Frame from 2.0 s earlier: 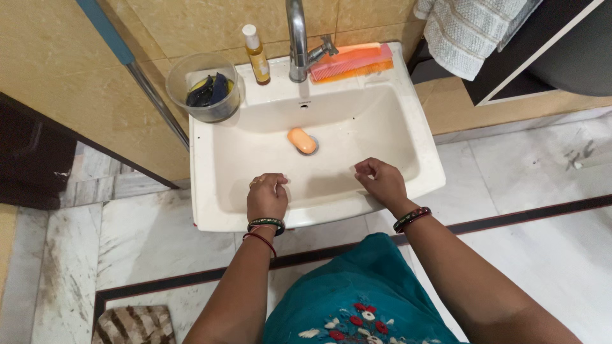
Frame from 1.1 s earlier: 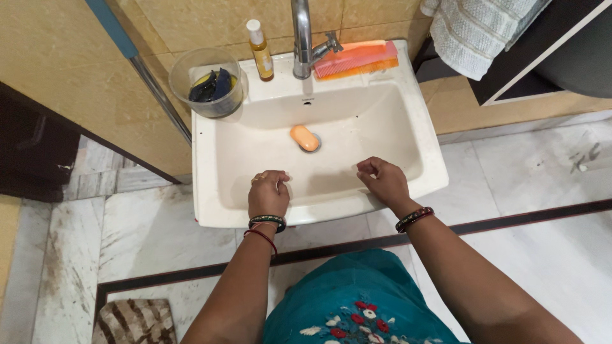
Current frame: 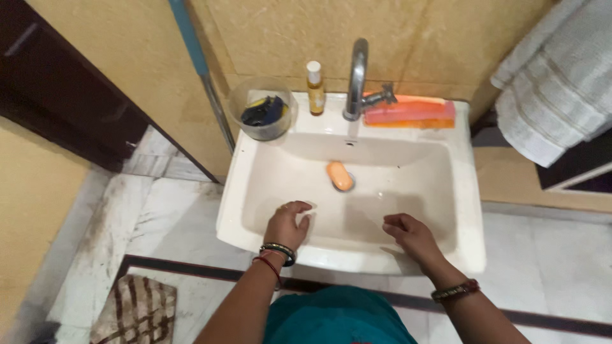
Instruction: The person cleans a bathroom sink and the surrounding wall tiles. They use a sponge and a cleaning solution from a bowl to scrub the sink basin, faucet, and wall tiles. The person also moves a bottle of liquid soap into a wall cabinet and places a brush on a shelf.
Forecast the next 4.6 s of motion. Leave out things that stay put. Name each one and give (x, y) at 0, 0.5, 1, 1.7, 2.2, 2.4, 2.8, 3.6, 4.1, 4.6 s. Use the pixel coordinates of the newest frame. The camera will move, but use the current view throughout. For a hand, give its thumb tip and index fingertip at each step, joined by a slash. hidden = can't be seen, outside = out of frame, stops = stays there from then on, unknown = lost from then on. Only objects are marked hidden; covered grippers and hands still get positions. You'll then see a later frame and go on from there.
orange soap bar: (338, 175) (338, 175) (345, 177) (339, 180) (350, 184) (398, 194) (545, 232) (541, 181) hidden hidden
clear plastic bowl of yellow cleaner: (261, 109) (261, 109) (273, 120) (269, 109) stops
left hand: (306, 217)/(307, 209) (269, 144)/(237, 111) (257, 138)/(244, 128) (259, 127)/(244, 113) (289, 159)/(294, 140) (344, 195)/(355, 178) (490, 227)/(483, 215) (586, 204)/(551, 205) (577, 201)/(544, 198) (531, 175)/(527, 167)
right hand: (388, 227)/(387, 222) (315, 163)/(320, 156) (335, 168)/(344, 158) (318, 177)/(333, 164) (320, 159)/(326, 159) (371, 168)/(375, 168) (546, 205)/(542, 212) (565, 171)/(566, 172) (564, 174)/(569, 163) (582, 159)/(610, 143)

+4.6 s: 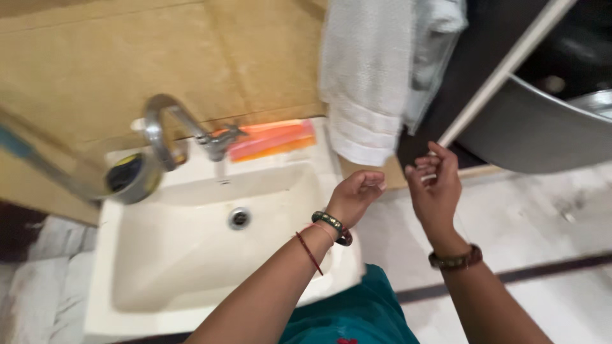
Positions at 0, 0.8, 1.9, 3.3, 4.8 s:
yellow bottle with white cap: (153, 139) (153, 139) (134, 165) hidden hidden
left hand: (382, 187)/(381, 178) (157, 147)/(137, 128) (115, 177)/(119, 162) unknown
right hand: (410, 168)/(427, 148) (176, 164)/(187, 141) (120, 185)/(128, 162) unknown

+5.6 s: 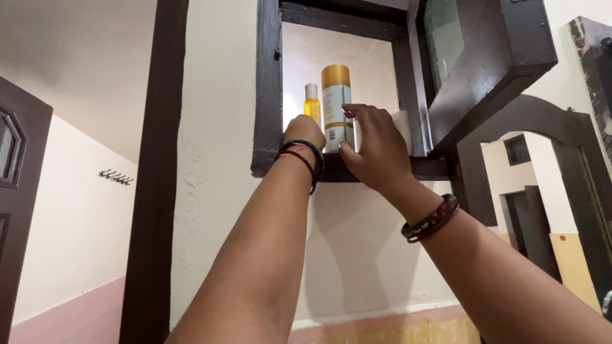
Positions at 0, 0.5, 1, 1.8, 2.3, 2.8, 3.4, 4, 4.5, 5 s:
yellow bottle with white cap: (312, 109) (312, 98) (328, 120) hidden hidden hidden hidden hidden hidden hidden
dark wooden cabinet door with glass pane: (469, 62) (469, 62) (495, 40) (361, 79) (368, 152) hidden hidden hidden hidden hidden
left hand: (318, 137)/(310, 131) (320, 134)/(312, 125) (313, 58)/(315, 42) (275, 180)/(281, 153) (296, 214)/(301, 176) outside outside outside outside outside
right hand: (344, 142)/(347, 107) (348, 154)/(351, 114) (456, 134)/(526, 83) (310, 183)/(294, 158) (332, 265)/(320, 232) outside outside outside outside outside

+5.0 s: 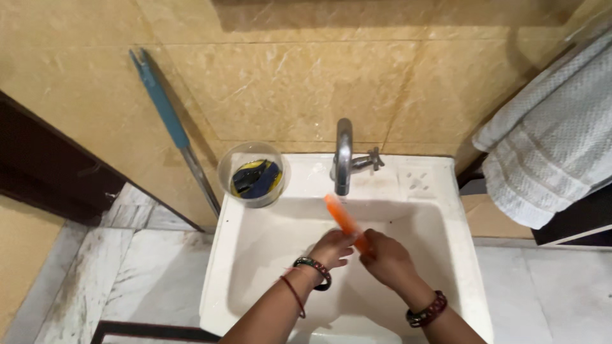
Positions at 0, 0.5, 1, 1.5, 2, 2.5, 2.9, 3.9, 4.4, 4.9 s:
clear plastic bowl of yellow cleaner: (252, 175) (252, 175) (252, 175) (252, 175) (252, 175) (252, 175) (252, 175) (252, 175) (255, 166) (273, 191)
bunch of orange and pink combs: (348, 225) (286, 238) (284, 228) (338, 239) (536, 301) (595, 252) (555, 230) (572, 241) stops
dark blue scrub pad: (256, 180) (256, 180) (256, 180) (256, 180) (256, 180) (256, 180) (256, 180) (256, 180) (256, 180) (266, 203)
left hand: (356, 233)/(353, 236) (301, 236)/(302, 227) (282, 228)/(285, 224) (329, 237)/(333, 229) (441, 256)/(444, 245) (579, 263)/(557, 255) (576, 260)/(560, 261) (496, 244)/(493, 232) (262, 201)/(236, 177) (254, 221)/(242, 210)
right hand: (367, 252)/(369, 241) (306, 269)/(306, 234) (301, 253)/(312, 226) (368, 265)/(368, 251) (569, 339)/(568, 329) outside (573, 242)/(572, 237) (534, 240)/(539, 237) (281, 192)/(277, 183) (268, 200)/(263, 191)

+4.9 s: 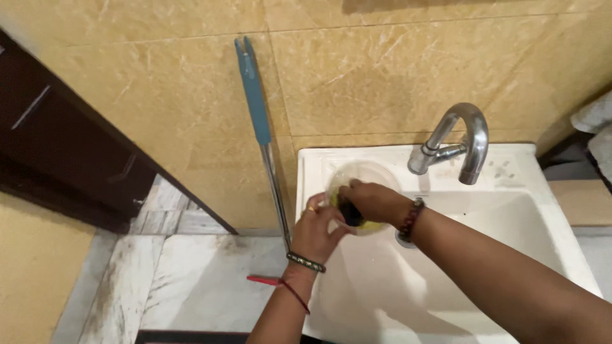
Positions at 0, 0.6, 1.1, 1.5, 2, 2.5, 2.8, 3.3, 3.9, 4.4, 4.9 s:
clear plastic bowl of yellow cleaner: (363, 197) (431, 251) (456, 250) (443, 250) stops
dark blue scrub pad: (350, 209) (422, 226) (510, 190) (432, 178) (425, 180) (571, 250) (531, 161) (552, 260) (533, 298) (515, 335) (423, 335)
left hand: (352, 231)/(338, 219) (408, 272)/(402, 257) (440, 278)/(432, 263) (430, 285)/(419, 253) (465, 215)/(462, 217) (512, 214)/(515, 209) (555, 213)/(561, 203) (556, 264)/(567, 248) (387, 288)/(394, 276) (334, 298)/(333, 277) (313, 276)/(304, 251)
right hand: (353, 207)/(345, 196) (422, 235)/(422, 224) (523, 177)/(505, 192) (435, 190)/(438, 178) (435, 187)/(440, 178) (562, 277)/(565, 242) (542, 177)/(547, 152) (564, 281)/(567, 247) outside/(340, 343) outside/(521, 332) outside/(429, 327)

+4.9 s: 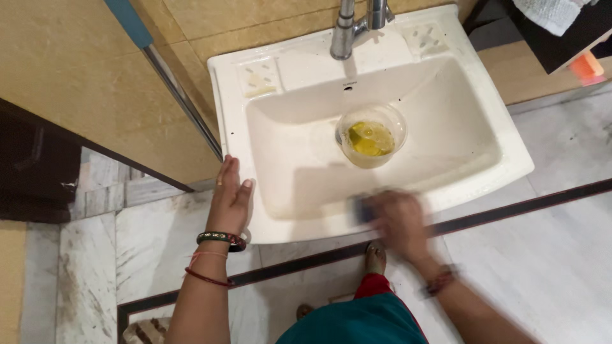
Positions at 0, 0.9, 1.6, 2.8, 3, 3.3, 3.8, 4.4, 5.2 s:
dark blue scrub pad: (365, 208) (221, 107) (216, 90) (296, 40) (264, 48) (290, 44) (248, 54) (273, 66) (244, 70)
left hand: (248, 180)/(235, 159) (177, 151)/(187, 135) (178, 121)/(180, 106) (252, 108)/(231, 91) (268, 124)/(238, 90) (263, 130)/(220, 95) (267, 129)/(218, 92) (267, 126)/(218, 87) (262, 123)/(227, 80)
right hand: (378, 218)/(370, 199) (228, 110)/(223, 110) (219, 90)/(213, 88) (303, 55)/(294, 37) (260, 78)/(256, 68) (286, 71)/(286, 55) (260, 74)/(249, 51) (283, 79)/(271, 68) (249, 86)/(247, 82)

